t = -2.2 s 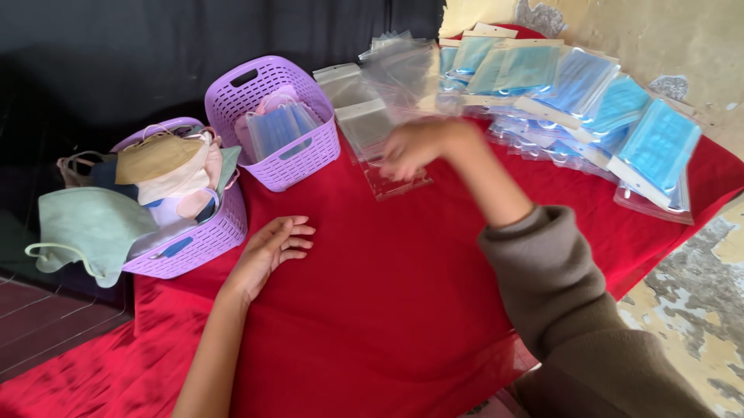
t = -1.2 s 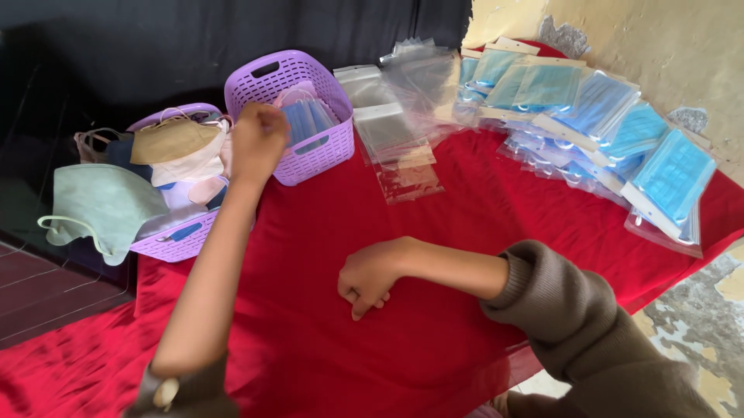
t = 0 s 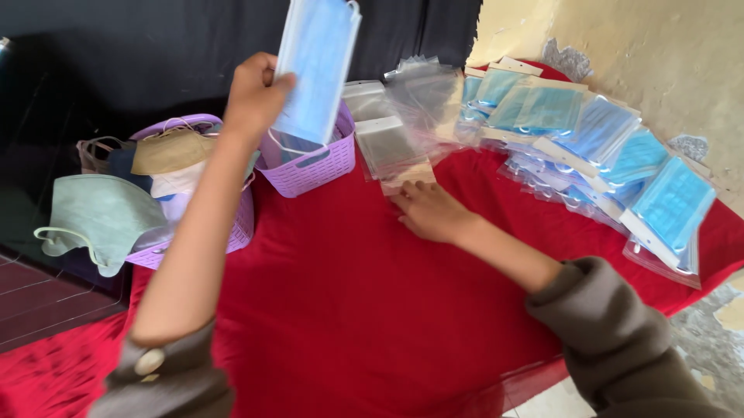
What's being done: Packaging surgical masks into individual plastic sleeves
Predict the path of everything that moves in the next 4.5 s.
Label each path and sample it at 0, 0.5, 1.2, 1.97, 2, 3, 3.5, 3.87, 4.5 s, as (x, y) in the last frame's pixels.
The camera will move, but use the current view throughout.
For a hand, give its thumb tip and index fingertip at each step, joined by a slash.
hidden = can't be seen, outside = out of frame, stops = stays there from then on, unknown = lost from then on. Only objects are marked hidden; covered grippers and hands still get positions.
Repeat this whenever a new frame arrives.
blue surgical mask: (314, 67) (400, 288) (400, 288) (400, 288) (400, 288) (400, 288) (400, 288) (397, 285) (394, 249)
clear plastic sleeve with white header: (393, 160) (399, 162) (373, 283) (303, 320) (301, 321) (330, 300) (307, 319) (318, 319) (334, 284)
left hand: (293, 78)/(291, 69) (383, 251)/(381, 236) (373, 256)/(381, 257) (274, 252)/(357, 243) (276, 259)/(361, 250) (323, 252)/(349, 250) (303, 274)/(320, 277) (310, 276)/(329, 276) (310, 249)/(327, 248)
right hand: (401, 219)/(395, 199) (419, 180)/(418, 177) (370, 223)/(339, 207) (318, 262)/(311, 258) (317, 267)/(311, 263) (368, 224)/(352, 193) (364, 283)/(354, 262) (358, 265)/(346, 254) (351, 231)/(330, 207)

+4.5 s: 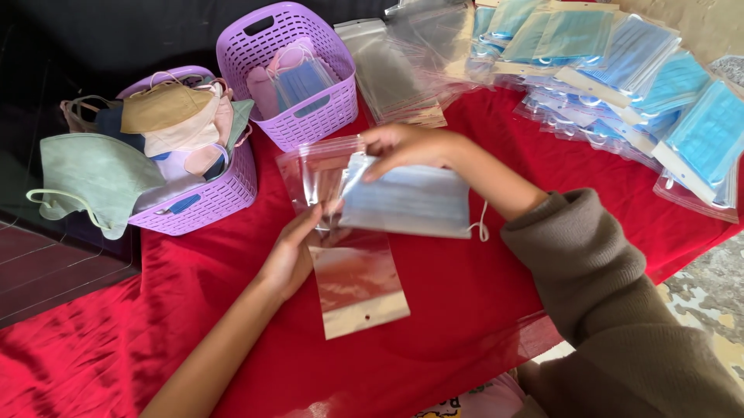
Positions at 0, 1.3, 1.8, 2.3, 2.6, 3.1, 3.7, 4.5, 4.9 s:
blue surgical mask: (407, 197) (450, 151) (458, 148) (455, 153) (444, 174) (433, 184) (439, 188) (422, 184) (407, 181)
clear plastic sleeve with white header: (345, 238) (369, 261) (364, 261) (365, 264) (367, 262) (351, 264) (353, 264) (357, 260) (360, 258)
left hand: (318, 204)/(336, 203) (383, 196)/(398, 196) (387, 205)/(397, 191) (385, 209)/(398, 197) (386, 206)/(386, 209) (382, 197)/(390, 194) (382, 201)/(390, 194) (382, 198)/(393, 194) (379, 192)/(392, 184)
right hand: (359, 184)/(336, 159) (406, 144)/(392, 126) (412, 143)/(396, 125) (410, 147)/(395, 130) (399, 172)/(385, 157) (391, 168)/(388, 166) (398, 188)/(375, 168) (400, 166)/(364, 139) (389, 112)/(361, 102)

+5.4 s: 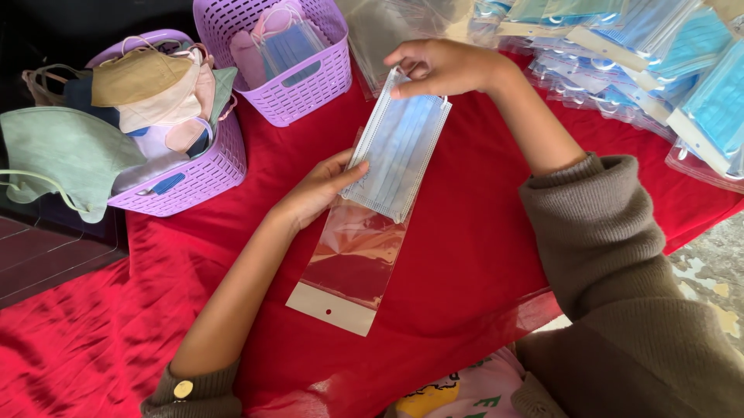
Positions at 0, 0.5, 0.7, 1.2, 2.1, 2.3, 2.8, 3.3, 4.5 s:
blue surgical mask: (398, 145) (388, 158) (379, 169) (368, 178) (359, 146) (364, 155) (360, 152) (398, 161) (659, 11)
clear plastic sleeve with white header: (362, 232) (367, 233) (368, 224) (366, 208) (351, 161) (348, 163) (347, 158) (382, 163) (660, 6)
left hand: (367, 165)/(381, 155) (369, 160)/(381, 153) (361, 150)/(373, 138) (347, 132)/(351, 120) (330, 125)/(304, 88) (369, 158)/(341, 120) (372, 165)/(339, 132) (384, 179)/(367, 117) (380, 169)/(371, 118)
right hand: (393, 96)/(386, 65) (380, 111)/(363, 80) (372, 121)/(360, 92) (350, 113)/(351, 116) (373, 79)/(378, 71) (352, 117)/(341, 94) (344, 150)/(333, 124) (392, 125)/(387, 126) outside

